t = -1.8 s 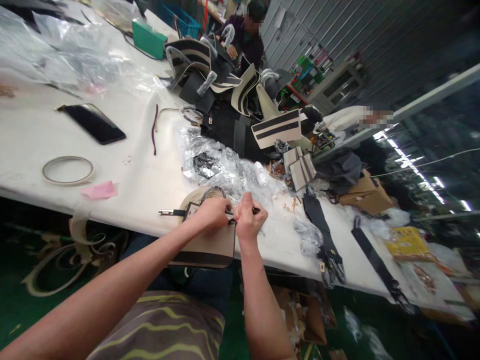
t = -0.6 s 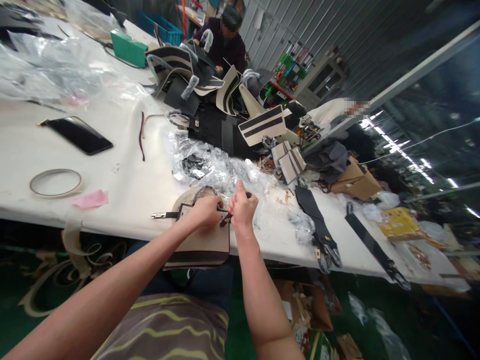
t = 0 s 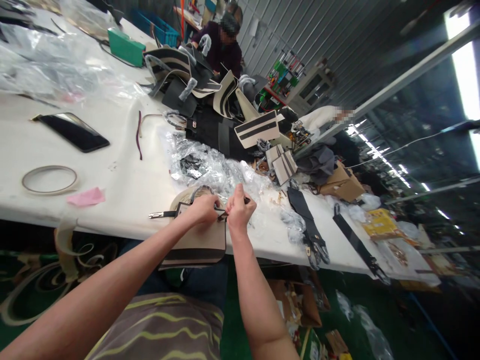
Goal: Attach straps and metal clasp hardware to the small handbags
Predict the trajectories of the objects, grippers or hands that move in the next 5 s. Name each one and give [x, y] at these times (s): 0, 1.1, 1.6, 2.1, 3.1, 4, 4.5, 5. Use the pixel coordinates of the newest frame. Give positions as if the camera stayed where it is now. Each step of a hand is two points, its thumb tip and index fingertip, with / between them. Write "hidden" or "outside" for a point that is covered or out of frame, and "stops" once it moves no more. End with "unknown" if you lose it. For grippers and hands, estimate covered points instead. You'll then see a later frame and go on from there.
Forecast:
dark metal hand tool: [236, 206] [231, 201] [236, 207] [237, 208] [238, 210] [204, 203] [202, 202] [199, 199]
left hand: [212, 216]/[219, 209] [213, 216]/[219, 209] [213, 216]/[219, 209] [213, 215]/[218, 210] [185, 209]/[180, 202] [184, 211]/[176, 212] stops
right hand: [242, 185]/[237, 206] [231, 179]/[227, 199] [243, 186]/[235, 208] unknown

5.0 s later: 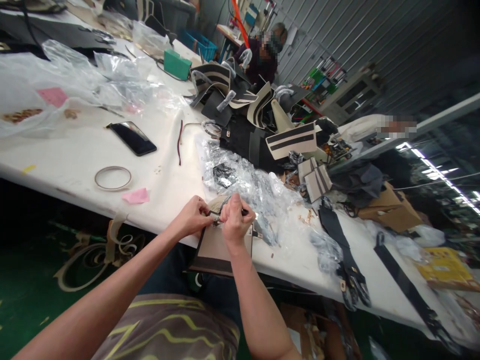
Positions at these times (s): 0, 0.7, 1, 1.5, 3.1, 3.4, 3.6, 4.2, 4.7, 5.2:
beige handbag panel with handle and clasps: [216, 246] [218, 251] [216, 248] [217, 248] [212, 247] [216, 249] [223, 250] [233, 248] [231, 247] [232, 253]
dark metal hand tool: [235, 214] [235, 210] [235, 206] [235, 216] [228, 217] [247, 220] [260, 222] [276, 231] [285, 235] [285, 235]
left hand: [212, 221]/[206, 220] [212, 220]/[207, 220] [212, 221]/[206, 221] [213, 220]/[205, 222] [211, 220]/[207, 221] [213, 220]/[206, 221] [217, 219]/[207, 219] [221, 220]/[209, 219] [215, 219]/[210, 212] [187, 217]/[182, 210]
right hand: [235, 198]/[229, 219] [238, 179]/[236, 202] [239, 176]/[237, 200] [237, 191]/[232, 215] [229, 196]/[226, 219] unknown

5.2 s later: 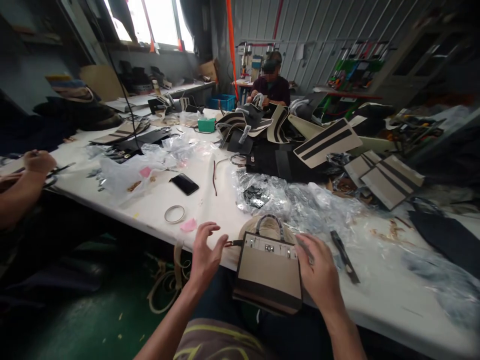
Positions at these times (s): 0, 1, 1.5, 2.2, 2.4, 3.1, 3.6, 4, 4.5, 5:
beige handbag panel with handle and clasps: [269, 272] [265, 263] stops
long beige adhesive tape strip: [178, 255] [185, 246] [233, 265] [263, 270] [265, 267] [263, 246] [263, 245] [258, 247] [258, 245] [262, 246]
left hand: [222, 237]/[218, 232] [185, 251]/[183, 265] [234, 270]/[232, 275] [264, 278]/[252, 296] [269, 267]/[259, 291] [264, 246]/[255, 257] [263, 246]/[255, 258] [266, 250]/[252, 262] [262, 248]/[252, 263] [264, 245]/[256, 255]
right hand: [298, 249]/[295, 238] [252, 262]/[243, 257] [253, 262]/[255, 249] [280, 269]/[277, 275] [282, 263]/[279, 273] [275, 248]/[275, 258] [277, 246]/[275, 246] [264, 262]/[263, 246] [273, 248]/[269, 247] [268, 247]/[266, 250]

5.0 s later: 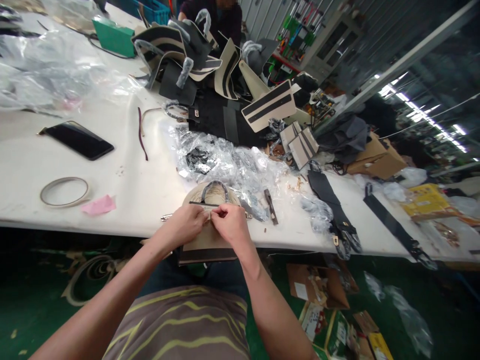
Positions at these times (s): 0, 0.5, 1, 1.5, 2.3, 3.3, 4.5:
long beige adhesive tape strip: [208, 214] [202, 208] [146, 215] [203, 227] [199, 230] [196, 224] [196, 225]
left hand: [210, 214]/[202, 226] [202, 213]/[192, 234] [159, 222]/[164, 228] [205, 237]/[205, 251] [205, 236]/[204, 249] [202, 226]/[205, 244] [203, 227]/[206, 242]
right hand: [214, 213]/[212, 217] [216, 213]/[213, 216] [209, 229]/[207, 214] [224, 224]/[224, 209] [204, 215]/[202, 222] [201, 208]/[200, 206] [197, 217]/[200, 226]

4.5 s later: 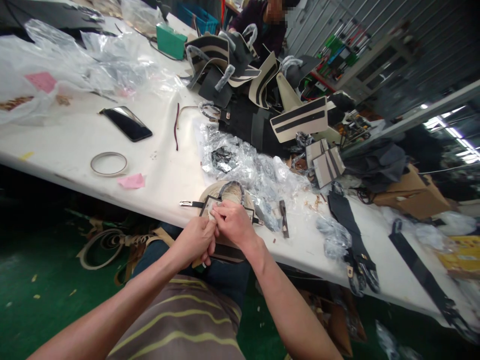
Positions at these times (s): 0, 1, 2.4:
long beige adhesive tape strip: [212, 217] [185, 212] [247, 226]
left hand: [219, 220]/[219, 235] [189, 218]/[195, 227] [259, 230]/[253, 242]
right hand: [213, 210]/[214, 220] [211, 228]/[208, 215] [254, 215]/[250, 218]

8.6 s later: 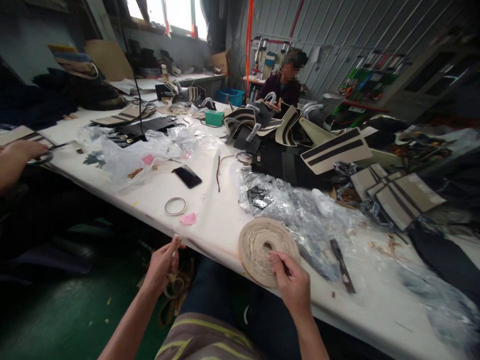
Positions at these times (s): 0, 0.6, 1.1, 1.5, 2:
left hand: [181, 238]/[184, 248] [185, 234]/[186, 247] [185, 226]/[187, 220] [182, 221]/[183, 221] [191, 221]/[194, 225]

